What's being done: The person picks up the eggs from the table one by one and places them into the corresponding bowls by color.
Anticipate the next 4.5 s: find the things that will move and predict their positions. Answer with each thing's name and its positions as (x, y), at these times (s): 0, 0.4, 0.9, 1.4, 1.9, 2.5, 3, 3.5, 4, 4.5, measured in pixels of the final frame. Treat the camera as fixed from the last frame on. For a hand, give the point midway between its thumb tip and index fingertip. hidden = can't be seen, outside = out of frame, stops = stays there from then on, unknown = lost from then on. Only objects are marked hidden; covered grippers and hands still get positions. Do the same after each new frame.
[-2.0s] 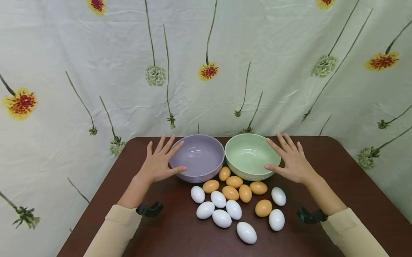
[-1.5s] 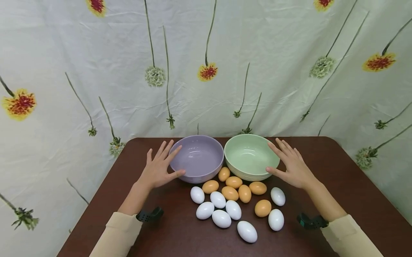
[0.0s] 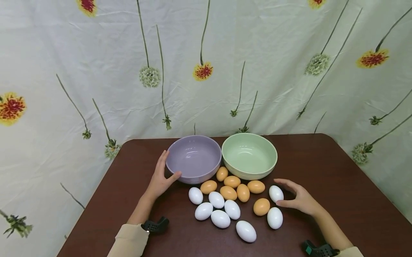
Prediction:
white egg: (276, 194) (276, 194) (276, 194) (278, 188) (274, 175) (263, 163) (251, 156) (240, 155) (229, 155) (218, 154)
right hand: (266, 190) (265, 192) (266, 193) (268, 186) (265, 175) (254, 163) (242, 156) (231, 155) (220, 156) (209, 154)

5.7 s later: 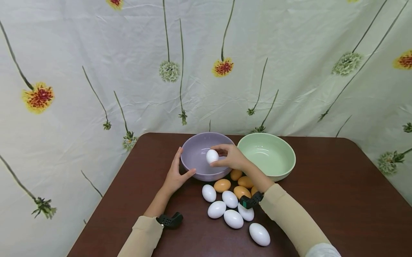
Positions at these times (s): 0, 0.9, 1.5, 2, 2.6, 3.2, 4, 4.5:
white egg: (212, 157) (207, 160) (209, 165) (209, 167) (213, 159) stops
right hand: (203, 156) (195, 160) (198, 165) (198, 166) (196, 158) (202, 154) (219, 155) (236, 160)

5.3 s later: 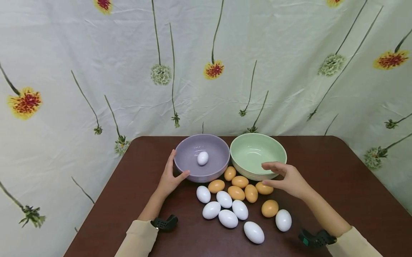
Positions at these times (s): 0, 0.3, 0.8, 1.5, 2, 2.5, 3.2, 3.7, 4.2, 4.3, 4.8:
white egg: (283, 221) (283, 221) (283, 221) (283, 221) (284, 218) (284, 220) (284, 210) (280, 207) (276, 199) (275, 197) (267, 184)
right hand: (254, 173) (260, 180) (268, 191) (274, 208) (273, 212) (276, 217) (275, 208) (271, 204) (267, 197) (266, 195) (258, 183)

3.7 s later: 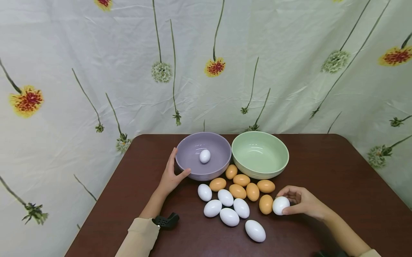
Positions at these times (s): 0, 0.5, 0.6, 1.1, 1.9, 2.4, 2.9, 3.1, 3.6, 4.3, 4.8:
white egg: (281, 206) (278, 198) (276, 196) (268, 183) (256, 170) (247, 165) (237, 162) (233, 160) (224, 155) (210, 156) (206, 161)
right hand: (272, 203) (268, 196) (268, 193) (259, 182) (248, 169) (238, 164) (230, 161) (225, 159) (216, 155) (202, 156) (197, 161)

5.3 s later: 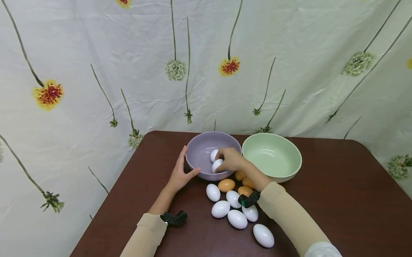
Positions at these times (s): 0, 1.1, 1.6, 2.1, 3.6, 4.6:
right hand: (208, 166) (206, 157) (212, 153) (222, 157) (246, 214) (253, 234)

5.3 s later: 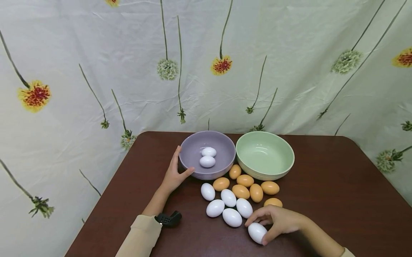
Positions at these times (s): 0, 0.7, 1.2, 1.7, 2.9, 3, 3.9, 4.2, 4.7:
white egg: (258, 233) (263, 213) (260, 196) (252, 187) (234, 166) (232, 164) (220, 152) (216, 154) (213, 156)
right hand: (247, 232) (251, 211) (248, 194) (240, 185) (222, 165) (221, 163) (209, 148) (205, 151) (200, 154)

